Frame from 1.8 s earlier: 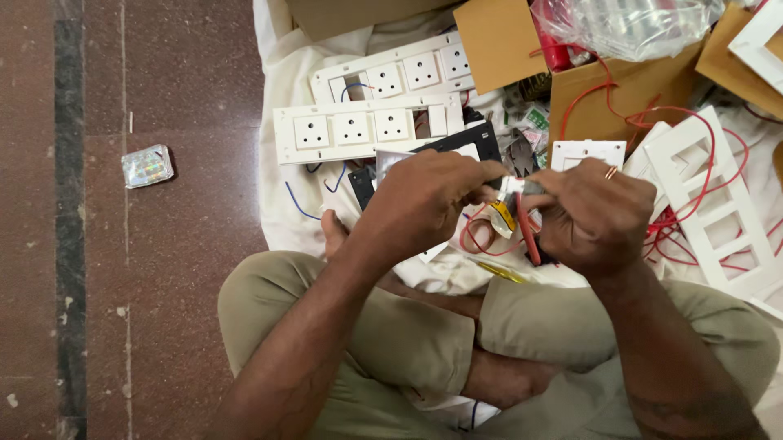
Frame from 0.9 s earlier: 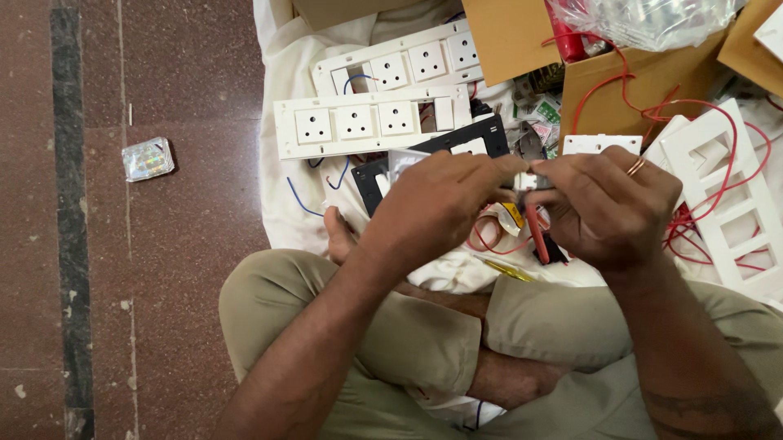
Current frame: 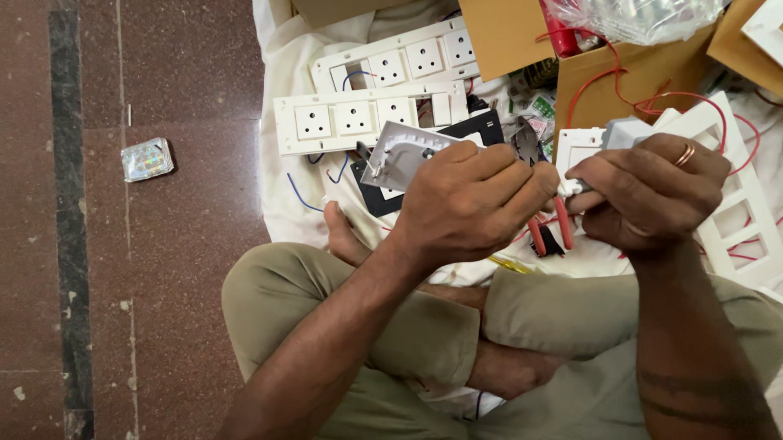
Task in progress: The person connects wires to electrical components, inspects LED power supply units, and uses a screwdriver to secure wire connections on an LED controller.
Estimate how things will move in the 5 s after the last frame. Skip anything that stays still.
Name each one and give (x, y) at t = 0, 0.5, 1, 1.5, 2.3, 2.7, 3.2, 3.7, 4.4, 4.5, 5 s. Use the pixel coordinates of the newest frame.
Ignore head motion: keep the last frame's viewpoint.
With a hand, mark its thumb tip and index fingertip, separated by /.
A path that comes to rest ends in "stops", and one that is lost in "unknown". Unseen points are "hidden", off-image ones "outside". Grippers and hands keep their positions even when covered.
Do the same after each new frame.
white square LED light panel with cable: (414, 159) (417, 209) hidden hidden (376, 219) (380, 216) (384, 213) (389, 209) (407, 188) (410, 184) (424, 167)
left hand: (542, 191)/(542, 168) (365, 162)/(387, 156) (489, 163)/(488, 194) (489, 170)/(483, 208) (474, 190)/(480, 189) (480, 171)/(465, 197) (470, 178)/(471, 178) (490, 216)/(480, 196) (489, 165)/(469, 186) (487, 165)/(473, 189) (505, 186)/(481, 177)
right hand: (556, 186)/(584, 168) (634, 150)/(641, 146) (524, 179)/(522, 166) (521, 174)/(521, 163) (507, 178)/(513, 173) (512, 169)/(511, 158) (515, 176)/(509, 174) (516, 187)/(505, 188) (526, 170)/(521, 182) (522, 169)/(521, 185) (518, 178)/(519, 171)

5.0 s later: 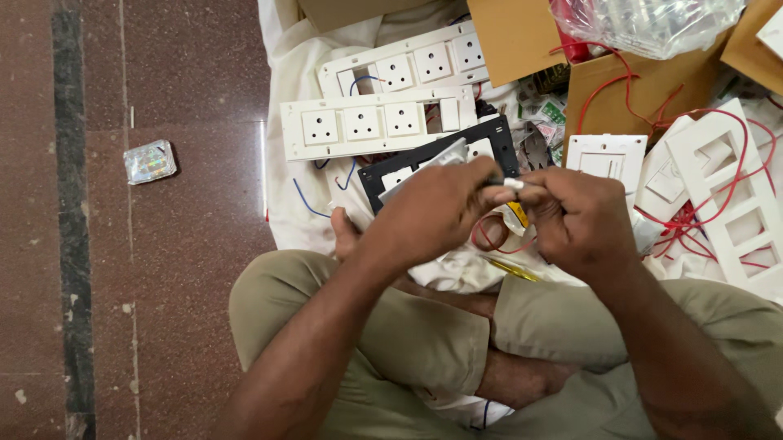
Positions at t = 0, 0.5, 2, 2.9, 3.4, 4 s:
white square LED light panel with cable: (428, 171) hidden (436, 217) hidden hidden (401, 210)
left hand: (511, 192)/(487, 182) (505, 185)/(491, 232) (481, 279)/(496, 264) (470, 226)/(485, 208) (473, 228)/(495, 201) (495, 268)/(503, 244)
right hand: (524, 184)/(525, 176) (524, 196)/(528, 177) (519, 271)/(539, 248) (524, 217)/(524, 197) (502, 227)/(523, 211) (516, 254)/(524, 237)

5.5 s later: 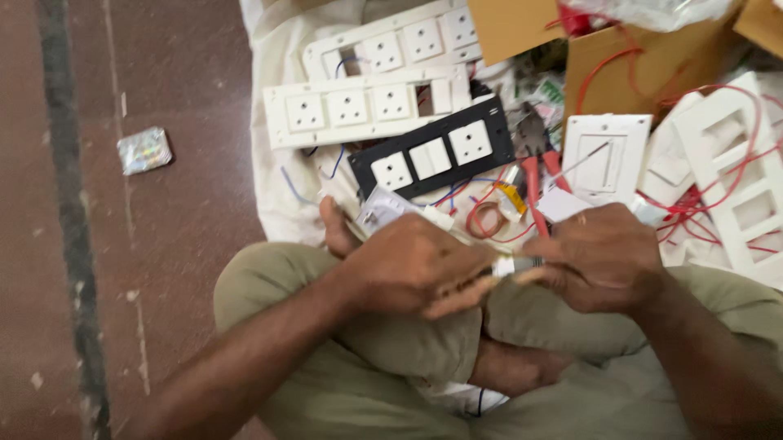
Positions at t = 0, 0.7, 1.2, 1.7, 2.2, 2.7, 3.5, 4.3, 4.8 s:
white square LED light panel with cable: (398, 213) (406, 178) (417, 179) (401, 180) (381, 195) (408, 219) hidden hidden hidden
small grey-white LED driver box with connector lead: (564, 205) hidden hidden hidden (542, 209) (548, 222) hidden hidden hidden
left hand: (481, 287)/(485, 262) (453, 220)/(477, 205) (452, 211)/(489, 189) (480, 221)/(486, 193) (479, 264)/(485, 245) (485, 300)/(502, 269) (459, 209)/(477, 188) (484, 223)/(472, 236) (479, 242)/(486, 224)
right hand: (519, 270)/(524, 247) (498, 228)/(482, 218) (502, 217)/(502, 197) (499, 216)/(509, 201) (502, 252)/(511, 239) (511, 294)/(521, 269) (505, 208)/(505, 187) (500, 234)/(505, 216) (498, 239)/(510, 222)

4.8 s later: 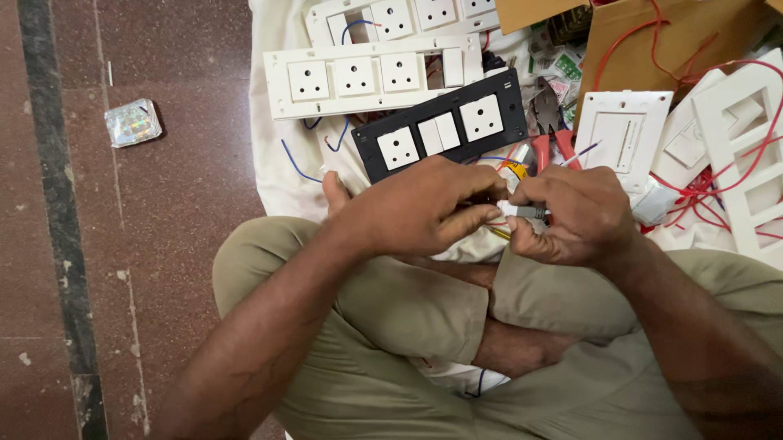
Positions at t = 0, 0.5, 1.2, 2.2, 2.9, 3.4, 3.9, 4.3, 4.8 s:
white square LED light panel with cable: hidden (402, 178) (409, 188) (404, 178) (394, 164) (397, 161) (401, 159) (404, 169) (407, 176)
left hand: (490, 219)/(497, 200) (502, 223)/(509, 193) (506, 253)/(503, 235) (508, 185)/(487, 178) (498, 195)/(477, 178) (503, 197)/(503, 172) (503, 197)/(504, 178) (511, 230)/(512, 205) (504, 253)/(513, 221)
right hand: (509, 216)/(523, 199) (524, 209)/(535, 198) (527, 245)/(534, 228) (541, 164)/(537, 145) (514, 183)/(513, 159) (516, 185)/(522, 166) (522, 186)/(529, 170) (525, 213)/(532, 196) (522, 237)/(539, 220)

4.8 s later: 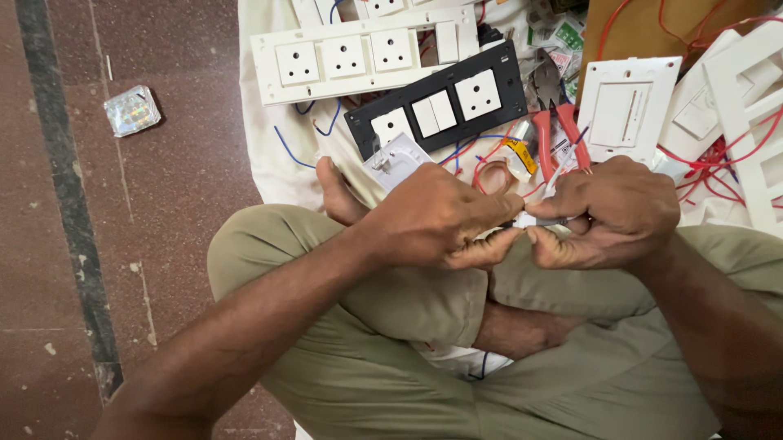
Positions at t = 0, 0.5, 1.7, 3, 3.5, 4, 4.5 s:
white square LED light panel with cable: (401, 164) (398, 147) (437, 117) (573, 128) (579, 132) (599, 129) (610, 139)
small grey-white LED driver box with connector lead: hidden hidden (504, 209) hidden hidden (431, 156) (428, 161)
left hand: (505, 241)/(514, 207) (486, 207)/(508, 179) (488, 166)/(488, 180) (498, 187)/(477, 170) (501, 188)/(492, 168) (491, 212)/(473, 201) (489, 205)/(489, 182)
right hand: (523, 224)/(541, 205) (527, 208)/(528, 178) (524, 168)/(504, 134) (534, 171)/(510, 151) (531, 181)/(516, 160) (531, 183)/(515, 168) (538, 187)/(516, 165)

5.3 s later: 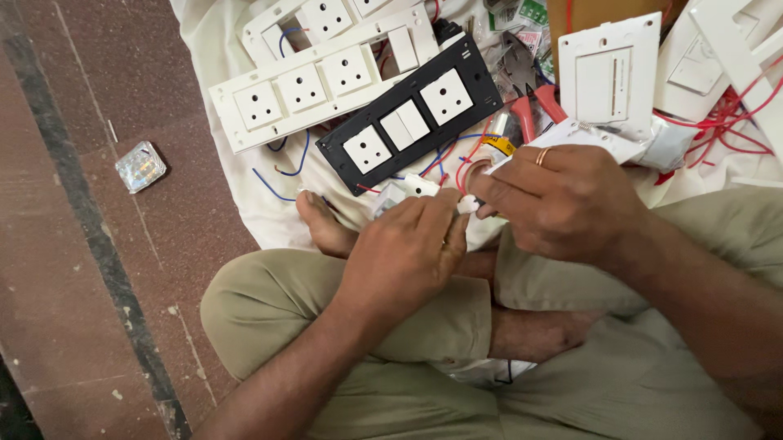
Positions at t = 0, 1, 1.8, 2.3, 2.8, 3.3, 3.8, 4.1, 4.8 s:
white square LED light panel with cable: (575, 144) (578, 144) (561, 146) (593, 128) (597, 138) (587, 147) (578, 129) (743, 44) (648, 115)
small grey-white LED driver box with connector lead: (389, 202) hidden (405, 201) (401, 204) (389, 209) (380, 207) (381, 203) (331, 210) (507, 225)
left hand: (464, 222)/(451, 196) (468, 228)/(454, 194) (468, 229)/(449, 221) (466, 252)/(450, 246) (474, 247)/(454, 228) (467, 237)/(452, 234) (480, 257)/(453, 250) (448, 280)/(436, 263) (445, 192)/(460, 161)
right hand: (495, 199)/(472, 181) (490, 194)/(488, 184) (493, 199)/(480, 184) (499, 210)/(494, 200) (515, 203)/(503, 193) (517, 201)/(486, 185) (504, 203)/(502, 196) (527, 188)/(515, 181) (496, 172)/(487, 153)

